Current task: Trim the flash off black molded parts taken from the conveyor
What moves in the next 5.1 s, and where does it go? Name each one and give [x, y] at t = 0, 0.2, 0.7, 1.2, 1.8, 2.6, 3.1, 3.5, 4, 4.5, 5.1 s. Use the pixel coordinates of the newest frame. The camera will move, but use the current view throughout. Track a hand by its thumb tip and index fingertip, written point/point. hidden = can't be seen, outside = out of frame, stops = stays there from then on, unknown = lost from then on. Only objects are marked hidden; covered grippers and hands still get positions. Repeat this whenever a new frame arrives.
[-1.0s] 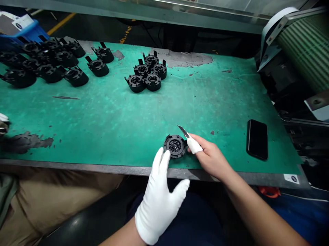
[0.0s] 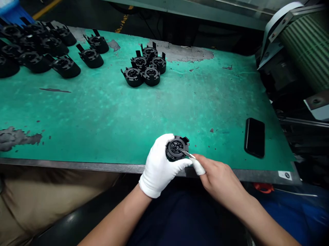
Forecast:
small trimming knife: [191, 156] [188, 160] [190, 148] [189, 149] [191, 143] [196, 152] [197, 150] [189, 147] [190, 145] [196, 146] [196, 159]
left hand: [191, 160]/[175, 137] [189, 159]/[173, 138] [191, 158]/[180, 140] [190, 157]/[177, 139] [191, 156]/[177, 140] [194, 155]/[178, 140] [184, 162]/[180, 134] [182, 162]/[181, 132] [185, 160]/[181, 133] [190, 160]/[179, 134] [194, 160]/[179, 139]
right hand: [201, 166]/[191, 156] [197, 170]/[187, 160] [198, 155]/[192, 147] [199, 156]/[193, 147] [200, 149]/[193, 141] [206, 161]/[200, 152] [207, 154]/[199, 148] [203, 150]/[192, 145] [202, 148]/[194, 142] [205, 150]/[198, 146] [206, 169]/[193, 160]

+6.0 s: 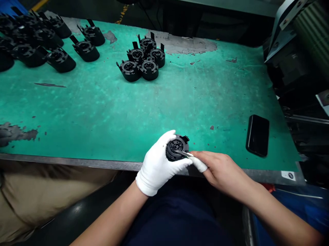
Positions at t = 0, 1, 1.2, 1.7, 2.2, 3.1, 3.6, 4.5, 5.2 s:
black round molded part: [177, 148] [178, 148] [171, 142] [167, 144] [170, 145] [172, 150] [173, 146] [175, 147] [171, 146]
small trimming knife: [188, 155] [190, 157] [203, 148] [180, 151] [184, 145] [189, 149] [186, 154] [186, 153] [176, 166]
left hand: [191, 161]/[177, 136] [190, 162]/[180, 134] [171, 145]/[166, 119] [175, 156]/[168, 125] [179, 152]/[169, 129] [181, 155]/[171, 132] [180, 158]/[179, 132] [180, 161]/[184, 134] [177, 153]/[165, 130]
right hand: [201, 165]/[188, 156] [205, 165]/[189, 159] [216, 158]/[201, 152] [193, 156]/[183, 148] [193, 151]/[186, 142] [196, 158]/[189, 151] [196, 162]/[187, 159] [194, 158]/[190, 163] [176, 180]/[171, 185]

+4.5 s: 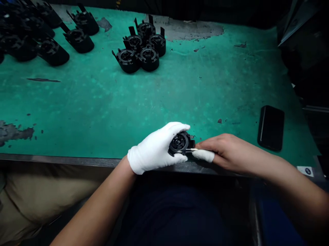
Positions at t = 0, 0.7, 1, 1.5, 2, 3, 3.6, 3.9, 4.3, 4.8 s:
black round molded part: [180, 143] [175, 142] [175, 143] [172, 142] [161, 144] [162, 141] [178, 170] [178, 173] stops
small trimming knife: [192, 150] [182, 164] [172, 173] [241, 165] [193, 147] [181, 136] [201, 174] [194, 173] [188, 172] [185, 171]
left hand: [185, 158]/[190, 129] [182, 149]/[168, 125] [185, 152]/[161, 121] [180, 150]/[164, 128] [157, 152]/[148, 121] [174, 147]/[157, 125] [161, 158]/[169, 145] [174, 173]/[180, 163] [178, 179]/[179, 167] [182, 182]/[181, 169]
right hand: [202, 155]/[197, 160] [182, 179]/[177, 185] [171, 180]/[164, 194] [239, 170]/[218, 185] [201, 153]/[191, 146] [192, 137]/[182, 134] [178, 188]/[171, 164] unknown

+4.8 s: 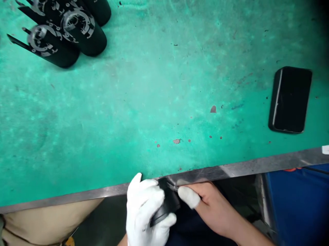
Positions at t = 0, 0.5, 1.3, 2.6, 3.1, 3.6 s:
black round molded part: [164, 200] [161, 208] [158, 211] [160, 205] [160, 204] [156, 207]
small trimming knife: [176, 189] [187, 203] [178, 202] [176, 189] [175, 192] [173, 192]
left hand: [170, 212]/[166, 196] [159, 215]/[157, 201] [165, 204]/[159, 195] [169, 197]/[177, 201] [167, 197]/[175, 200] [166, 200]/[177, 210]
right hand: [181, 191]/[187, 211] [176, 220]/[169, 186] [187, 209]/[173, 214] [181, 194]/[173, 206] [181, 193]/[181, 210] [179, 196]/[174, 208]

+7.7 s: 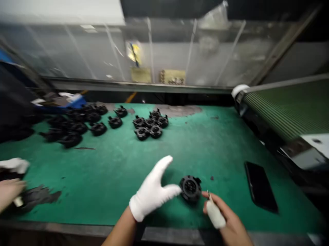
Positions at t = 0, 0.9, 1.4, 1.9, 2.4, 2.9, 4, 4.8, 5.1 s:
black round molded part: [191, 189] [204, 193] [189, 191] [189, 190] [179, 183] [181, 187] [176, 192] [177, 189] [178, 189]
small trimming knife: [210, 198] [260, 199] [223, 199] [219, 183] [204, 187] [215, 163] [187, 190] stops
left hand: [170, 183]/[164, 157] [211, 201]/[201, 179] [184, 203]/[188, 175] [196, 204]/[187, 172] [180, 191]/[171, 161] [183, 199]/[184, 171] [184, 205]/[174, 173] [192, 197]/[175, 173] [192, 200]/[174, 173]
right hand: [217, 209]/[207, 198] [267, 219]/[254, 200] [236, 212]/[221, 196] [234, 196]/[223, 183] [215, 196]/[204, 186] [225, 173]/[214, 165] [197, 195]/[189, 188] [201, 196]/[192, 187] [201, 195]/[192, 186]

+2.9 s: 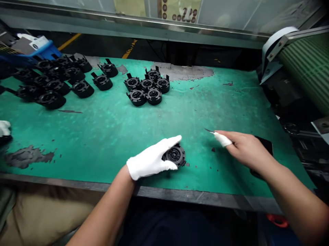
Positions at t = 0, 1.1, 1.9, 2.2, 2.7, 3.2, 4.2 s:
black round molded part: [174, 156] [168, 160] [170, 157] [170, 157] [170, 156] [170, 157] [172, 162]
small trimming knife: [213, 133] [180, 158] [179, 158] [180, 158] [181, 157] [181, 158] [179, 163]
left hand: [175, 166]/[178, 140] [176, 172]/[166, 141] [185, 165]/[167, 142] [185, 167]/[167, 142] [185, 166]/[168, 142] [185, 168]/[168, 142] [186, 176]/[166, 144]
right hand: [223, 142]/[213, 134] [191, 163]/[183, 156] [195, 163]/[185, 155] [194, 163]/[186, 154] [198, 166]/[187, 155] [193, 162]/[185, 156] [188, 167]/[182, 163]

